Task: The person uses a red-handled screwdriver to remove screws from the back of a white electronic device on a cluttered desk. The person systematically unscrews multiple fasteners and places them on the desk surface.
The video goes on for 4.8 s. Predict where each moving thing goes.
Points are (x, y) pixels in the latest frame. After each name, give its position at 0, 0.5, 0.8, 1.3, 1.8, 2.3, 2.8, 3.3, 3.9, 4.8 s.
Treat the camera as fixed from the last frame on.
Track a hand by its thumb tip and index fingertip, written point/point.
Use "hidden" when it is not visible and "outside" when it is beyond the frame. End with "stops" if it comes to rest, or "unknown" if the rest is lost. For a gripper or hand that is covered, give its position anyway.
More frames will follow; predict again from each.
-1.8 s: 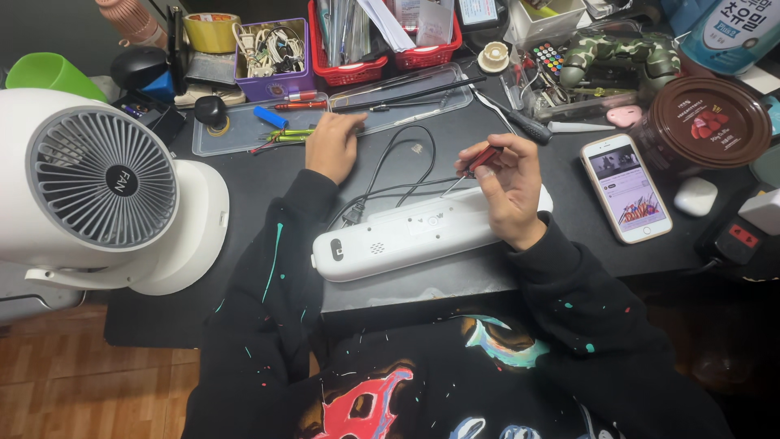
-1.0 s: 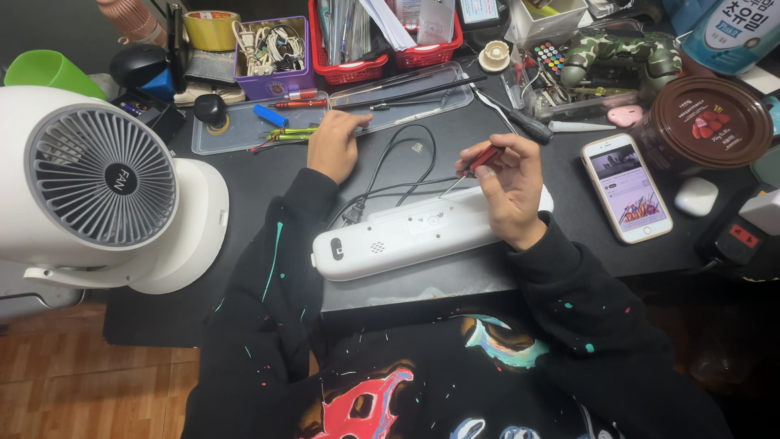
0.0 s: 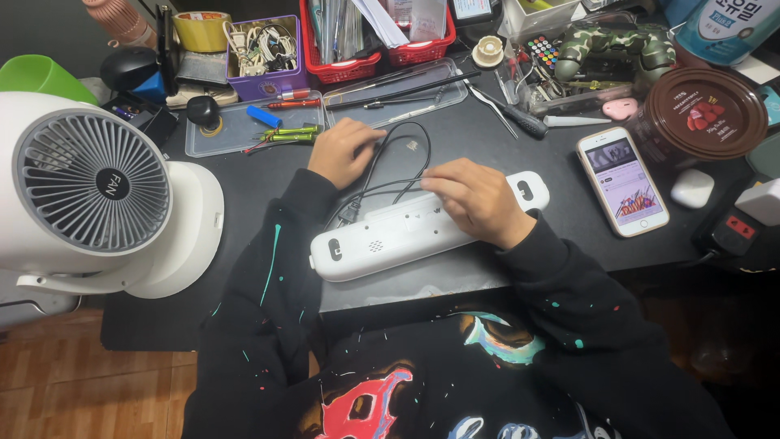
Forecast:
red-handled screwdriver: (427, 180) (442, 169) (462, 165) (477, 180) (465, 186) (462, 193) stops
left hand: (373, 141)/(383, 137) (395, 169)/(394, 159) (398, 173)/(395, 160) (395, 167)/(393, 159) stops
right hand: (445, 188)/(419, 181) (450, 168)/(429, 157) (463, 164)/(456, 152) (472, 183)/(497, 152) (456, 191)/(475, 157) (448, 205)/(472, 168) (453, 202)/(471, 171) (451, 206)/(466, 176) (451, 204)/(466, 174) (453, 203)/(454, 171)

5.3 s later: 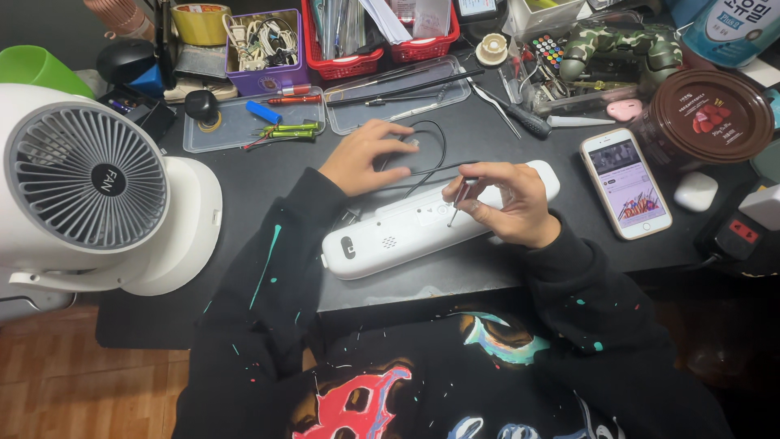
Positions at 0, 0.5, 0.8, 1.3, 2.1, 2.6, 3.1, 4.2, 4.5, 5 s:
left hand: (411, 170)/(415, 152) (432, 271)/(460, 196) (433, 263)/(463, 194) (432, 262)/(460, 198) stops
right hand: (461, 202)/(459, 167) (461, 203)/(466, 175) (460, 200)/(471, 174) (458, 204)/(463, 173) (476, 195)/(470, 169) (457, 206)/(459, 174) (471, 193)/(459, 167) (468, 198)/(458, 173) (460, 204)/(465, 176) (457, 212)/(455, 178)

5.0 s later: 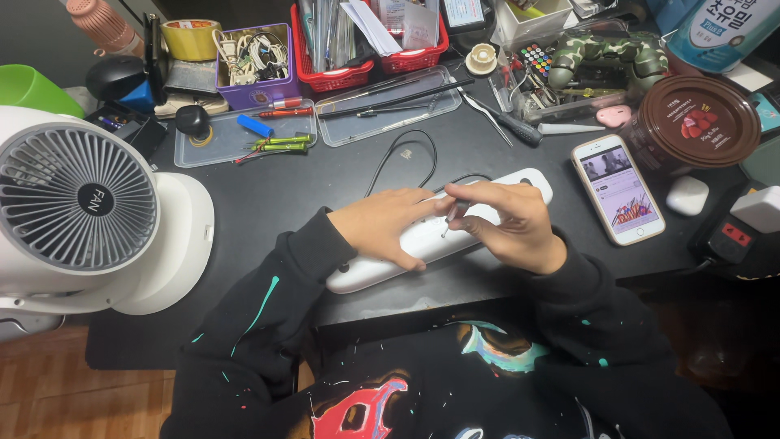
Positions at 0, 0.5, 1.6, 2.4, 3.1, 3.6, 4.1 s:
right hand: (450, 223)/(446, 189) (454, 216)/(446, 190) (451, 221)/(450, 190) (461, 215)/(448, 184) (447, 219)/(444, 183) (453, 214)/(449, 171) (450, 218)/(452, 182)

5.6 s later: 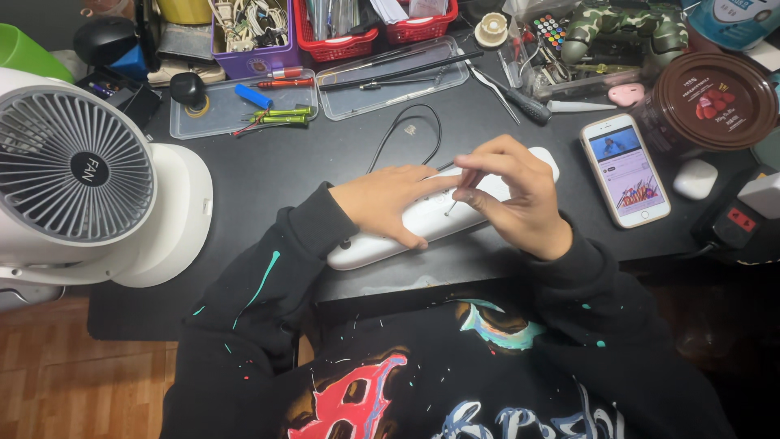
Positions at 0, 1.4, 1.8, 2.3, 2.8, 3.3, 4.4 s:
right hand: (460, 188)/(459, 157) (457, 191)/(462, 163) (463, 189)/(465, 146) (473, 188)/(465, 167) (458, 202)/(459, 174) (465, 196)/(456, 172) (480, 178)/(467, 164)

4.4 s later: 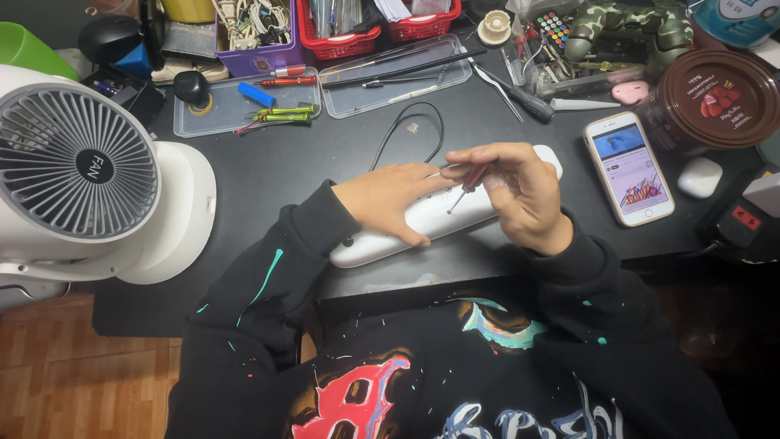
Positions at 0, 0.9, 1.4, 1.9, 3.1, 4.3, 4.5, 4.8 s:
right hand: (484, 174)/(470, 161) (466, 189)/(466, 153) (474, 184)/(469, 150) (468, 191)/(470, 169) (462, 184)/(474, 146) (481, 171)/(472, 142) (470, 180)/(474, 151) (479, 172)/(474, 142)

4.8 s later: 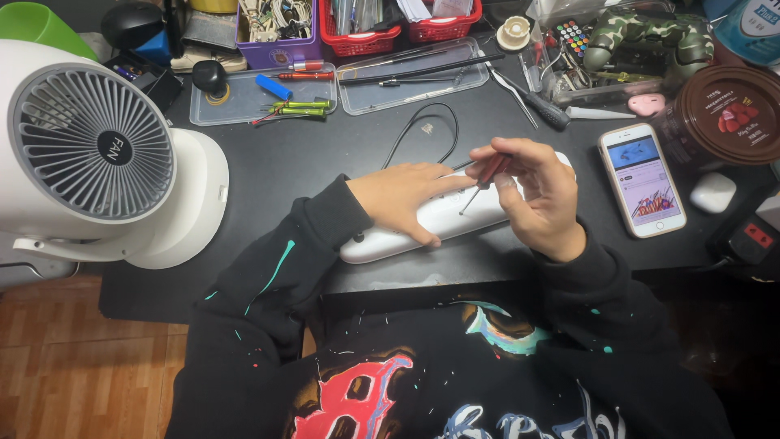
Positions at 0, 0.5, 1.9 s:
red-handled screwdriver: (486, 177) (489, 173) (518, 159)
left hand: (440, 247)/(475, 182) (440, 247)/(476, 181) (360, 104)/(361, 104)
right hand: (496, 173)/(493, 143) (506, 169)/(505, 140) (540, 158)/(554, 136)

